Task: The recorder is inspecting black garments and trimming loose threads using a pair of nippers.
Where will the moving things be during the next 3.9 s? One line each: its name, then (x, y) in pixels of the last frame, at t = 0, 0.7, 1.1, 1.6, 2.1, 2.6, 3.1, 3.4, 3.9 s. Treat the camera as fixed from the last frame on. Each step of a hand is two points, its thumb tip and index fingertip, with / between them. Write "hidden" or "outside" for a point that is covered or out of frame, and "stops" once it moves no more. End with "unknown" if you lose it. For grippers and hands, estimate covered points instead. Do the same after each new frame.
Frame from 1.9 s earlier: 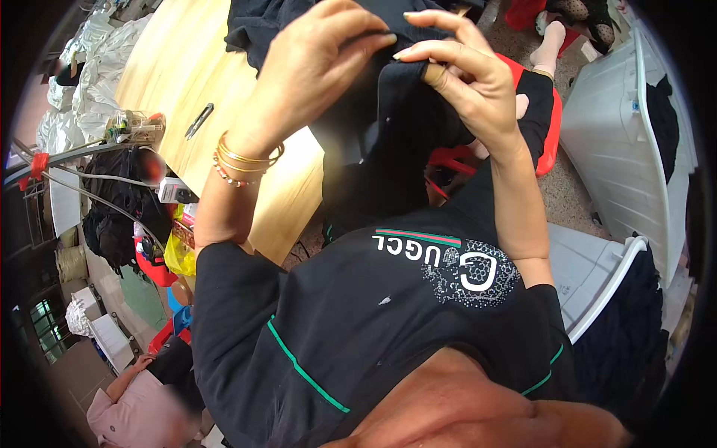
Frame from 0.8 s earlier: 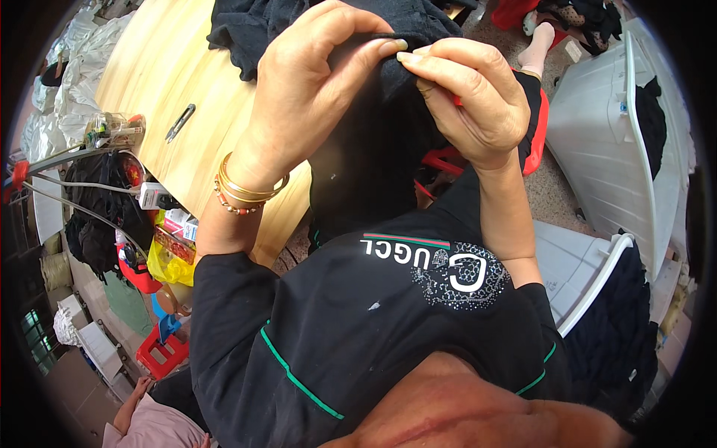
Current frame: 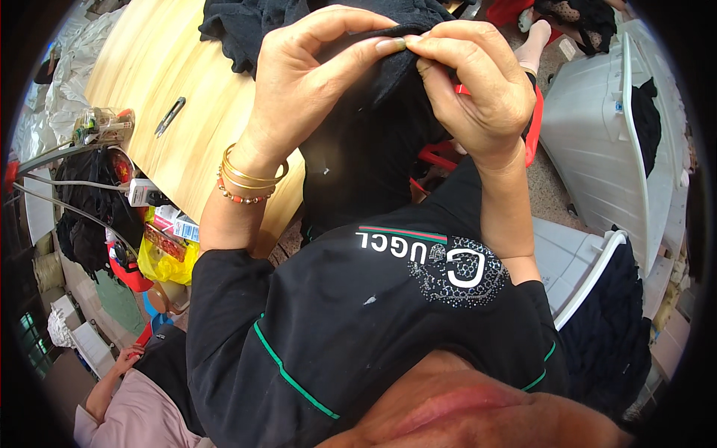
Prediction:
black garment: (401, 18) (404, 62) (402, 65) (393, 63) (398, 21) outside (299, 5) outside outside
left hand: (373, 48)/(377, 30) (376, 54)/(383, 34) (379, 55)/(391, 40) (372, 54)/(385, 39) (385, 57)/(400, 39) (404, 54)/(407, 41) (405, 30)/(402, 21) (396, 54)/(396, 35) (387, 60)/(399, 43)
right hand: (422, 54)/(417, 45) (425, 57)/(425, 28) (418, 67)/(422, 44) (405, 69)/(418, 50) (415, 65)/(429, 42) (447, 62)/(449, 36) (449, 36)/(455, 18) (434, 52)/(445, 31) (430, 56)/(433, 39)

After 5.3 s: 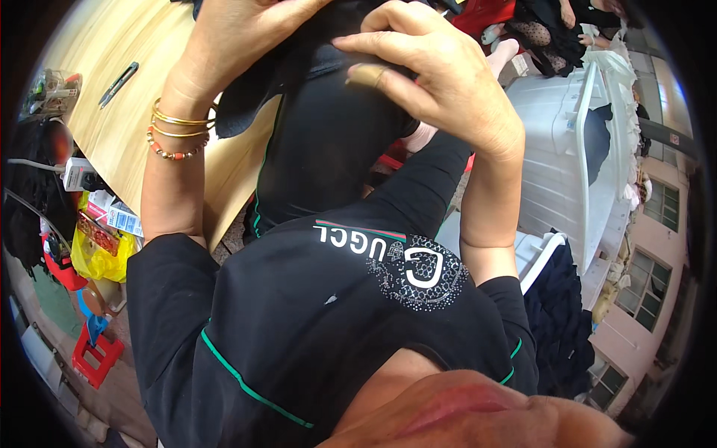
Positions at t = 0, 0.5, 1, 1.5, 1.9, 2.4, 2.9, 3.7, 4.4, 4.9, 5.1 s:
black garment: (319, 39) (300, 48) outside outside outside (338, 31) outside (404, 8) (383, 27) stops
left hand: outside outside (330, 1)/(334, 2) outside (332, 2)/outside outside (365, 10)/(368, 1) (376, 33)/(392, 18) outside outside (349, 1)/outside
right hand: (351, 65)/(345, 36) (344, 83)/(325, 37) (357, 46)/(347, 20) (350, 38)/(341, 29) (364, 33)/(359, 10) (384, 45)/(372, 26) (399, 39)/(399, 28) (409, 38)/(411, 31) (388, 30)/(392, 16) (390, 39)/(393, 19) (409, 47)/(414, 29)

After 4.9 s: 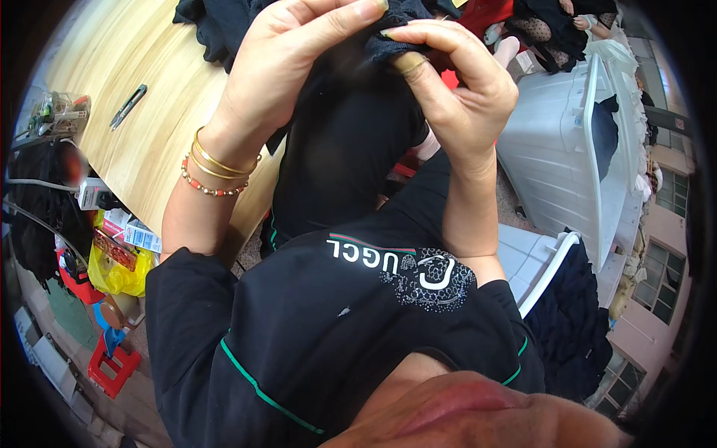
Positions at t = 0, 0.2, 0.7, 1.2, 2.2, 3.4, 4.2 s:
black garment: (383, 40) (383, 43) (407, 13) (406, 15) (377, 46) (408, 19) (400, 61)
left hand: (358, 7)/(369, 13) (348, 18)/(359, 12) (369, 35)/(370, 25) (361, 36)/(370, 22) (340, 21)/(356, 9) (367, 42)/(377, 23) (368, 58)/(384, 41)
right hand: (392, 54)/(393, 34) (411, 61)/(414, 45) (414, 59)/(415, 53) (414, 48)/(419, 43) (396, 56)/(399, 42) (412, 48)/(421, 40) (421, 71)/(424, 46)

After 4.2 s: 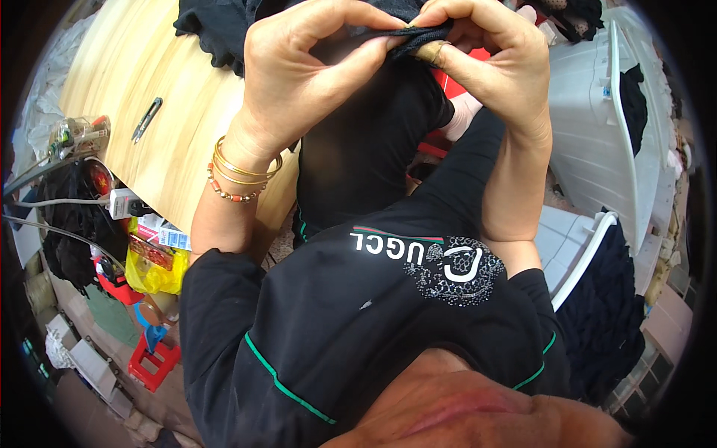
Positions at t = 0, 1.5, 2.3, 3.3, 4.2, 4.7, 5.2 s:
black garment: (403, 40) (404, 16) (395, 13) outside outside outside (536, 72)
left hand: (371, 42)/(383, 23) (368, 44)/(370, 27) (375, 53)/(385, 39) outside outside outside (618, 56)/(602, 28)
right hand: (428, 48)/(425, 22) (426, 56)/(432, 33) (416, 55)/(431, 44) outside (403, 31)/(447, 21) (544, 22)/(547, 0) unknown

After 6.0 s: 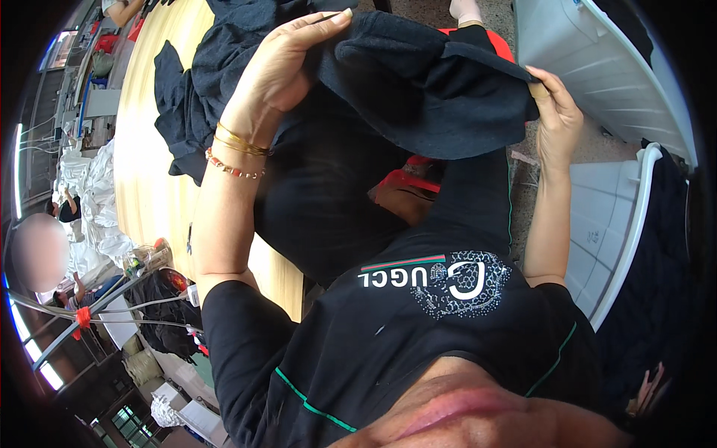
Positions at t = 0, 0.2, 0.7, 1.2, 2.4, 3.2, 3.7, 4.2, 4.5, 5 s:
black garment: (409, 90) (401, 94) (413, 127) (409, 140) (399, 153) (324, 82) (324, 80) (318, 81) (323, 73) (317, 75)
left hand: (333, 19)/(355, 14) (355, 22)/(362, 17) (446, 77)/(445, 69) (450, 75)/(452, 80) (438, 89)/(440, 66) (472, 100)/(466, 85) (455, 85)/(454, 73) (449, 73)/(442, 55) (458, 54)/(439, 44) (460, 55)/(449, 42)
right hand: (531, 83)/(528, 67) (499, 85)/(491, 68) (457, 97)/(451, 92) (465, 95)/(456, 93) (463, 85)/(462, 66) (504, 82)/(503, 65) (492, 72)/(486, 62) (485, 55)/(465, 41) (500, 43)/(478, 27) (493, 44)/(486, 23)

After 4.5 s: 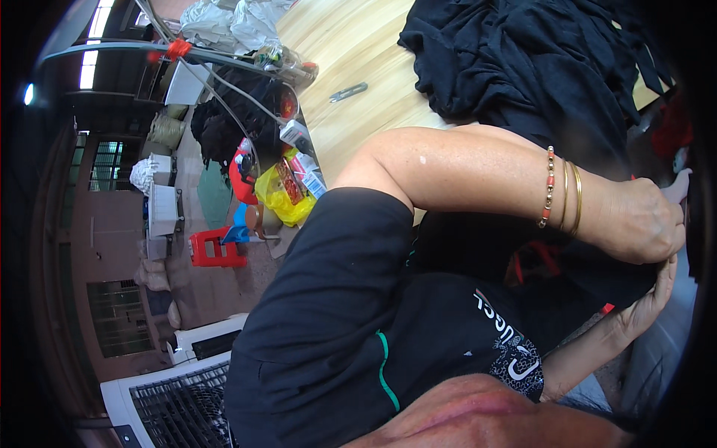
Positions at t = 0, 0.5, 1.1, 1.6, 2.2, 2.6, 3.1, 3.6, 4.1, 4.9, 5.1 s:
black garment: (583, 134) (581, 131) (588, 128) (657, 292) (634, 414) (615, 422) (634, 274) (625, 266) (620, 279) (604, 293) (604, 292)
black garment: hidden hidden hidden hidden (614, 127) (621, 133) (586, 78) (519, 16) (533, 34) stops
left hand: (657, 251)/(658, 232) (657, 253)/(660, 238) (657, 251)/(672, 260) (530, 87)/(514, 44) (587, 108)/(617, 113) (609, 128)/(614, 121) unknown
right hand: (665, 266)/(667, 239) (666, 264)/(674, 248) (619, 234)/(644, 215) unknown

